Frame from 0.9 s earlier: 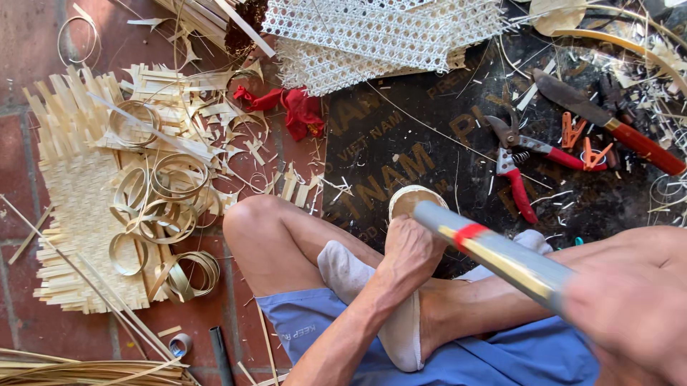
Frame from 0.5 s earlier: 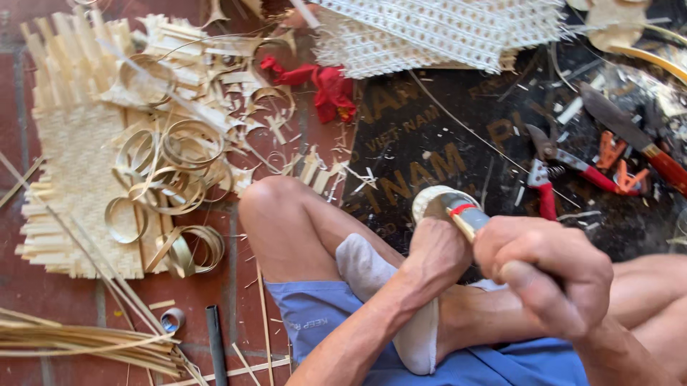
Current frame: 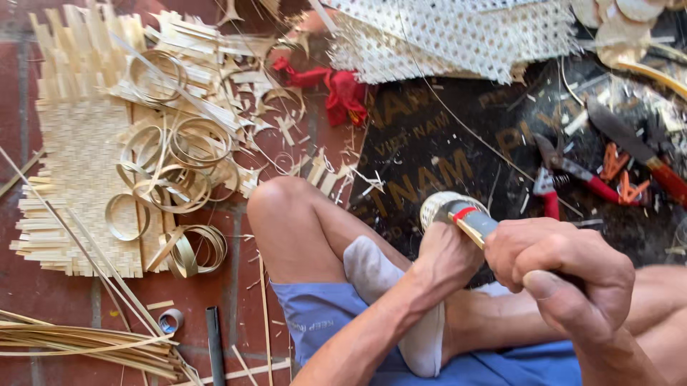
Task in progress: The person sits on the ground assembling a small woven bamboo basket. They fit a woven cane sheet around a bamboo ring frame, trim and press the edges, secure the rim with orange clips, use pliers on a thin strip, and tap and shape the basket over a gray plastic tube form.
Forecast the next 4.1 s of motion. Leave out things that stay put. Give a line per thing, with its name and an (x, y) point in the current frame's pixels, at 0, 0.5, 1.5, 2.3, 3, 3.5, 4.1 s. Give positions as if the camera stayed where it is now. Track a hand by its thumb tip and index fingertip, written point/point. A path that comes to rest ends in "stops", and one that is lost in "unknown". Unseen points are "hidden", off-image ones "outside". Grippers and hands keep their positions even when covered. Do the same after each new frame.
gray plastic tube with red tape band: (470, 220) (475, 227) (559, 230) stops
small woven cane basket: (442, 213) (444, 218) (449, 243) (467, 282) (450, 242) (448, 229) (452, 229)
left hand: (479, 241)/(477, 240) (466, 251)/(460, 253) (427, 242)/(430, 219) (427, 320)/(435, 277) (421, 252)/(425, 223) (434, 244)/(440, 219) (438, 246)/(447, 221)
right hand: (533, 269)/(521, 275) (519, 232)/(502, 246) (485, 311)/(489, 300) (499, 322)/(514, 296) (471, 268)/(483, 242) (461, 285)/(459, 281) (466, 280)/(460, 274)

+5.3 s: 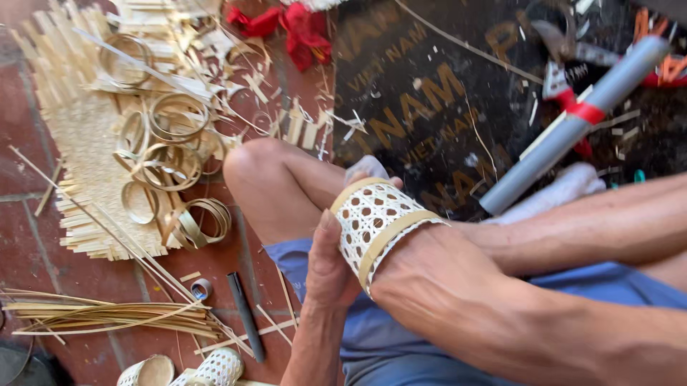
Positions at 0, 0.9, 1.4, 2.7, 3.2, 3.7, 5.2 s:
gray plastic tube with red tape band: (577, 120) (577, 120) (577, 120) (577, 120) (577, 120) (577, 120) (469, 104)
small woven cane basket: (381, 228) (366, 253) (362, 243) (385, 267) (439, 127) (434, 135) (438, 125)
left hand: (321, 215)/(368, 175) (319, 238)/(357, 199) (317, 232)/(357, 191) (321, 248)/(367, 211) (428, 214)/(428, 193) (445, 172)/(440, 173) (453, 156)/(447, 167)
right hand: (373, 295)/(351, 259) (336, 307)/(314, 275) (336, 298)/(315, 267) (432, 307)/(444, 257) (478, 143)/(482, 115) (462, 145)/(464, 127) (519, 122)/(545, 86)

